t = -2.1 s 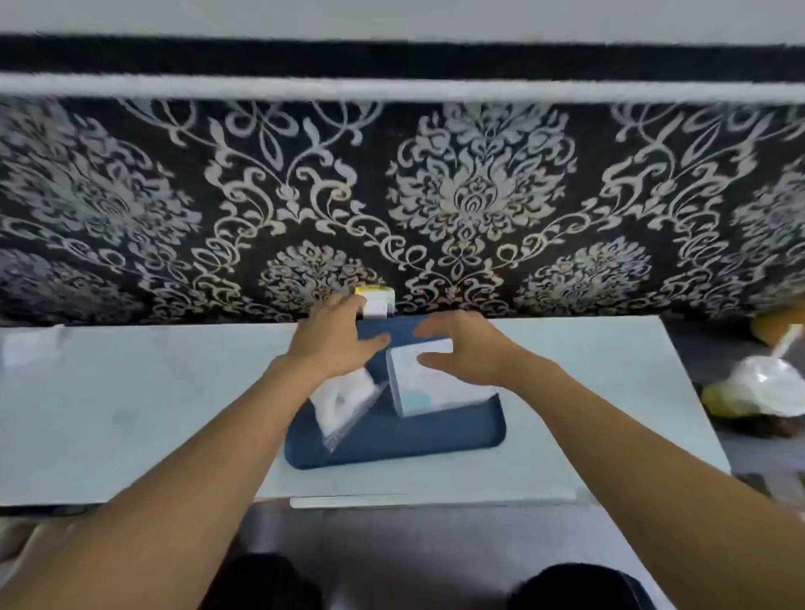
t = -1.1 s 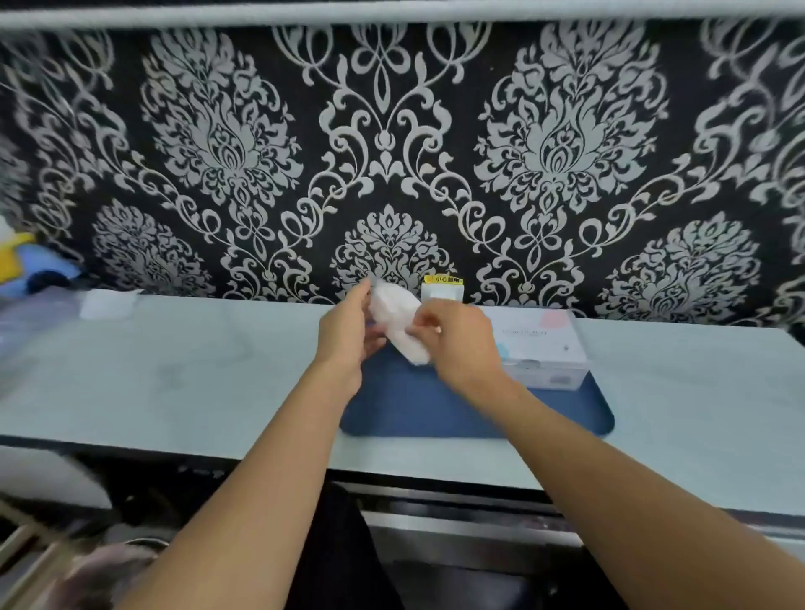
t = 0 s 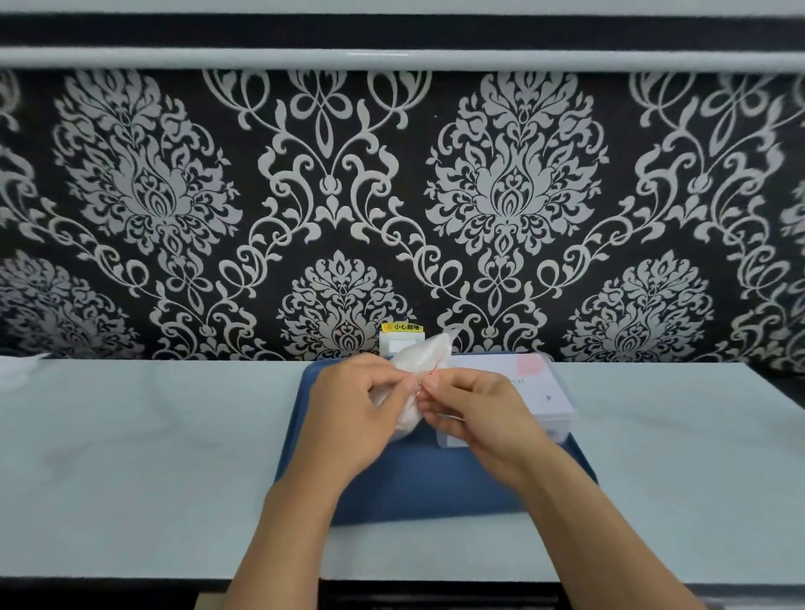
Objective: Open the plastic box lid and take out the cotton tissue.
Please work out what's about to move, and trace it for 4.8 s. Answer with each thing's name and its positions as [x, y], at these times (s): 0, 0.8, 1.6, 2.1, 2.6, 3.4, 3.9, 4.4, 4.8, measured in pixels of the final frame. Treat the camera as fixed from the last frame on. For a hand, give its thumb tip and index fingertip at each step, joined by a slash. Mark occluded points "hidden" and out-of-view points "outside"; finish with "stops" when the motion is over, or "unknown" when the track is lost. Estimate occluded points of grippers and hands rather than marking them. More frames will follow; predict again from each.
clear plastic bag of cotton tissues: [411, 377] [383, 377] [361, 401] [361, 401] [370, 402] [375, 385] [382, 385] [367, 389] [364, 389]
clear plastic box with hinged lid: [513, 395] [513, 395] [485, 402] [501, 415] [505, 422] stops
left hand: [409, 381]/[417, 380] [379, 392]/[369, 356] [505, 439]/[465, 371] [470, 436]/[458, 441] [347, 401]/[345, 356] [348, 384]/[359, 380] [382, 402]/[361, 386] [359, 416]/[352, 390] [345, 429]/[355, 385]
right hand: [422, 379]/[416, 388] [394, 414]/[379, 418] [491, 414]/[489, 390] [523, 334]/[542, 339] [406, 420]/[405, 434] [400, 412]/[393, 383] [427, 406]/[402, 382] [377, 420]/[370, 386] [379, 420]/[370, 394]

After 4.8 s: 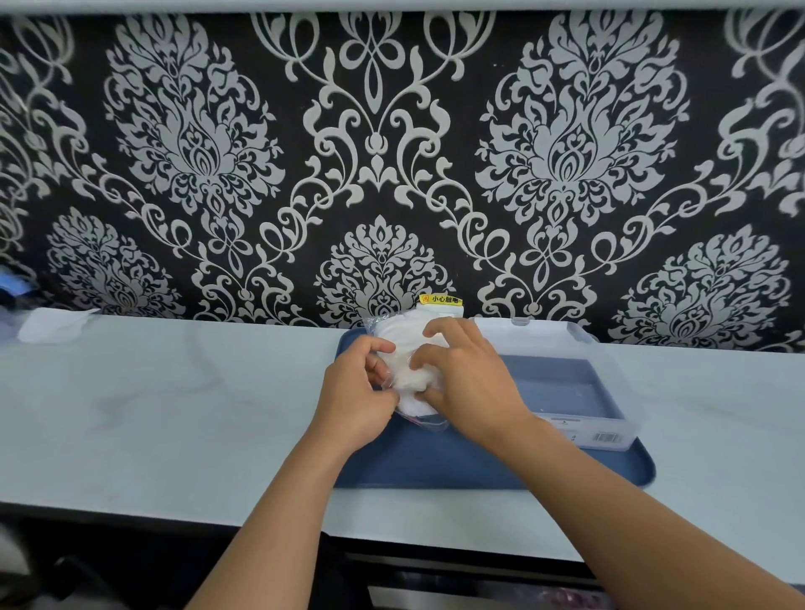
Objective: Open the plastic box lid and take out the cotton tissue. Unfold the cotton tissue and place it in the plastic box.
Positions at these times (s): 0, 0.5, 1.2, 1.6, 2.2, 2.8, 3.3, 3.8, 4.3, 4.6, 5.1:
stack of white cotton tissues: hidden [416, 390] [492, 346] [520, 379] [514, 363] [525, 364] [516, 367] [513, 371] [534, 358] [559, 351] [580, 393]
left hand: [386, 395]/[397, 351] [397, 370]/[391, 348] [399, 337]/[384, 298] [517, 357]/[525, 372] [501, 354]/[513, 356] [520, 370]/[535, 355] [509, 382]/[523, 354] [525, 382]/[533, 353] [514, 377]/[524, 335] [528, 374]/[532, 330] [579, 413]/[548, 407]
right hand: [421, 388]/[412, 361] [423, 408]/[407, 369] [489, 354]/[483, 325] [512, 384]/[525, 336] [523, 361]/[531, 344] [529, 356]/[531, 355] [530, 336]/[539, 334] [536, 340]/[540, 276] [533, 384]/[531, 363] [566, 350]/[581, 367] [570, 378]/[603, 369]

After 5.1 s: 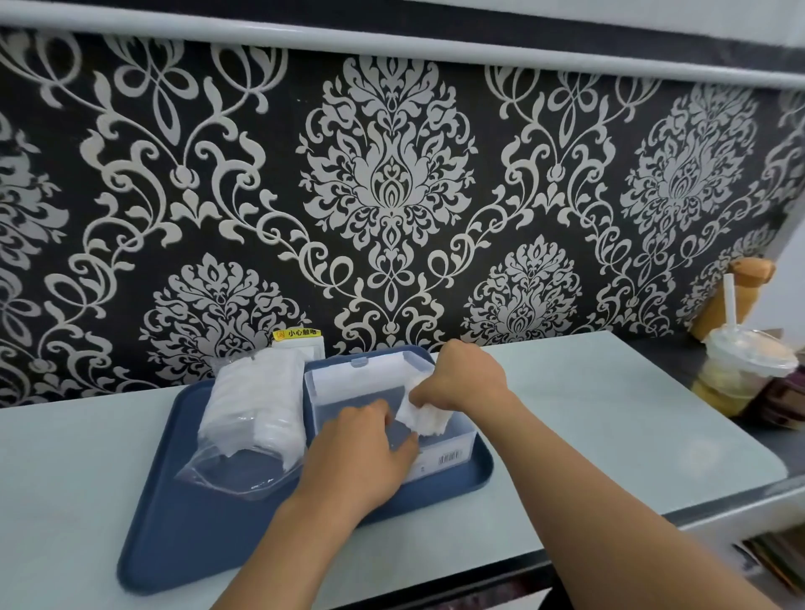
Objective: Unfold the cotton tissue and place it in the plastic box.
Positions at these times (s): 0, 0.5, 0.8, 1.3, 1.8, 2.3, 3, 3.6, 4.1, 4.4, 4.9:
clear plastic bag of cotton tissues: [252, 415] [252, 415] [252, 415] [252, 415] [257, 408] [271, 394] [262, 400] [259, 399] [252, 398] [254, 414] [236, 413]
stack of white cotton tissues: [425, 407] [440, 397] [438, 401] [435, 401] [428, 410] stops
stack of white cotton tissues: hidden hidden hidden hidden hidden hidden hidden [277, 425] [274, 437] [323, 383] [375, 378]
left hand: [420, 429]/[395, 429] [431, 426]/[434, 396] [426, 429]/[438, 396] [422, 425]/[442, 411] [218, 444]/[223, 359] [226, 410]/[245, 398] [223, 409]/[231, 406] [257, 435]/[242, 424] [208, 427]/[219, 426] [255, 388]/[243, 336] [349, 379]/[351, 373]
right hand: [417, 394]/[442, 380] [426, 366]/[445, 388] [418, 384]/[446, 353] [421, 378]/[439, 373] [245, 490]/[252, 505] [318, 466]/[296, 437] [312, 425]/[282, 410] [304, 435]/[285, 419] [267, 447]/[270, 427] [320, 388]/[314, 378] [391, 375]/[391, 365]

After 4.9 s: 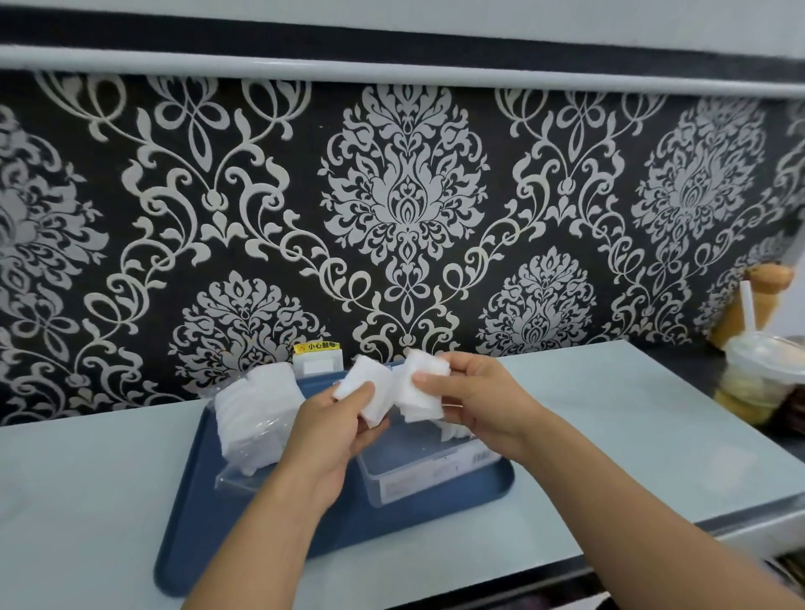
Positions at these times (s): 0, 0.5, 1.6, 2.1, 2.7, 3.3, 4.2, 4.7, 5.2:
stack of white cotton tissues: [398, 387] [417, 378] [409, 393] [410, 391] [411, 396] [430, 388] [412, 384] [421, 392] [415, 388]
left hand: [372, 389]/[374, 383] [417, 400]/[413, 378] [409, 387]/[419, 378] [423, 406]/[427, 372] [420, 420]/[429, 382] [429, 366]/[423, 356] [406, 398]/[402, 355] [413, 357]/[445, 364] [397, 341]/[439, 357]
right hand: [413, 384]/[412, 375] [427, 369]/[410, 356] [413, 398]/[403, 345] [431, 345]/[415, 312] [400, 404]/[395, 371] [424, 386]/[410, 389] [435, 334]/[427, 366] [410, 411]/[399, 355] [428, 403]/[421, 345]

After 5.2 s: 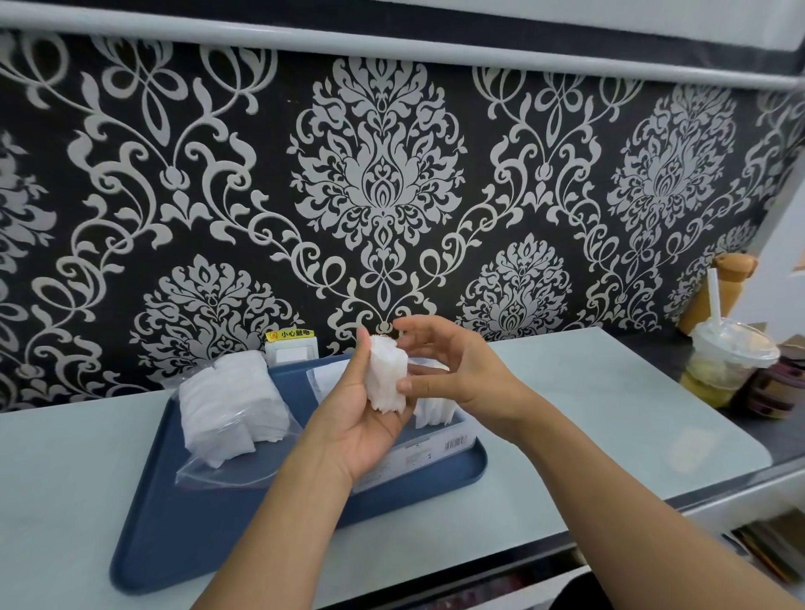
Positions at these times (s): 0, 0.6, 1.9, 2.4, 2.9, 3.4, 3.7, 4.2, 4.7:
stack of white cotton tissues: [435, 405] [435, 405] [435, 405] [435, 405] [435, 405] [435, 405] [449, 390] [448, 389] [442, 387]
stack of white cotton tissues: [386, 375] [390, 373] [386, 373] [380, 373] [406, 366] [415, 397] [421, 392] [428, 395] [424, 390]
left hand: [368, 327]/[412, 343] [369, 332]/[404, 344] [364, 341]/[400, 347] [361, 340]/[390, 346] [360, 346]/[367, 337] [395, 417]/[405, 413] [426, 412]/[407, 390] [429, 398]/[427, 375] [433, 412]/[420, 358]
right hand: [398, 389]/[393, 331] [407, 370]/[399, 346] [399, 384]/[390, 343] [399, 373]/[391, 348] [398, 352]/[433, 362] [404, 364]/[420, 365] [454, 422]/[430, 365] [446, 403]/[420, 370] [440, 409]/[414, 362]

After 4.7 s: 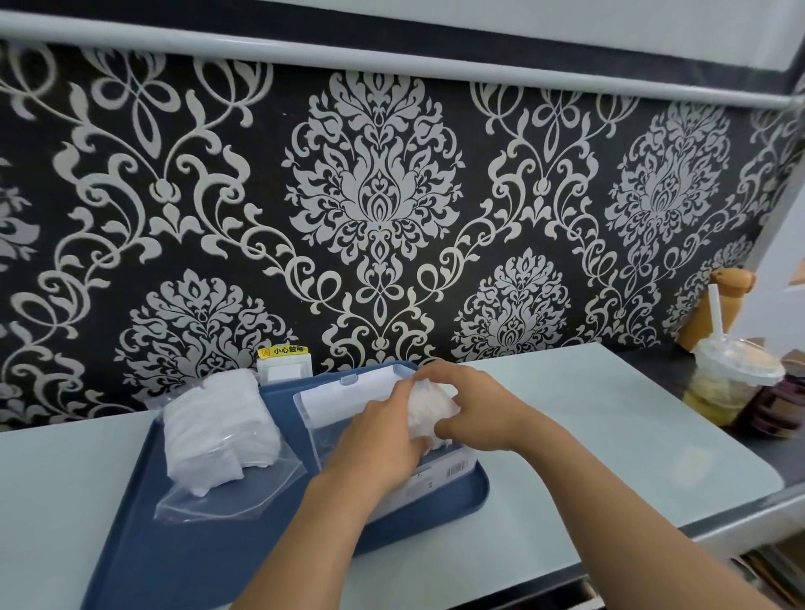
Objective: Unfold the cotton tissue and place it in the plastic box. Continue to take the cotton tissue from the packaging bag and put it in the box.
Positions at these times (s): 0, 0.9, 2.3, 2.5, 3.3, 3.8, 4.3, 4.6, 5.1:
stack of white cotton tissues: [441, 410] [421, 426] [421, 426] [421, 426] [421, 426] [421, 426] [421, 426] hidden hidden
stack of white cotton tissues: [423, 411] [395, 431] [395, 431] [395, 431] [395, 431] [395, 431] [395, 431] hidden hidden
stack of white cotton tissues: hidden hidden [255, 415] [280, 409] [350, 405] [364, 406] [365, 420] [387, 445] [394, 441]
left hand: [432, 435]/[418, 377] [214, 495]/[199, 436] [178, 465]/[191, 411] [255, 386]/[260, 372] [371, 394]/[373, 390] [379, 403]/[364, 371] [357, 411]/[342, 374] [357, 423]/[359, 414] [375, 442]/[382, 431]
right hand: [439, 431]/[412, 381] [245, 471]/[242, 462] [262, 413]/[257, 401] [291, 403]/[262, 389] [336, 448]/[325, 354] [367, 365]/[362, 372] [359, 410]/[397, 396] [363, 407]/[392, 392] [375, 403]/[381, 376]

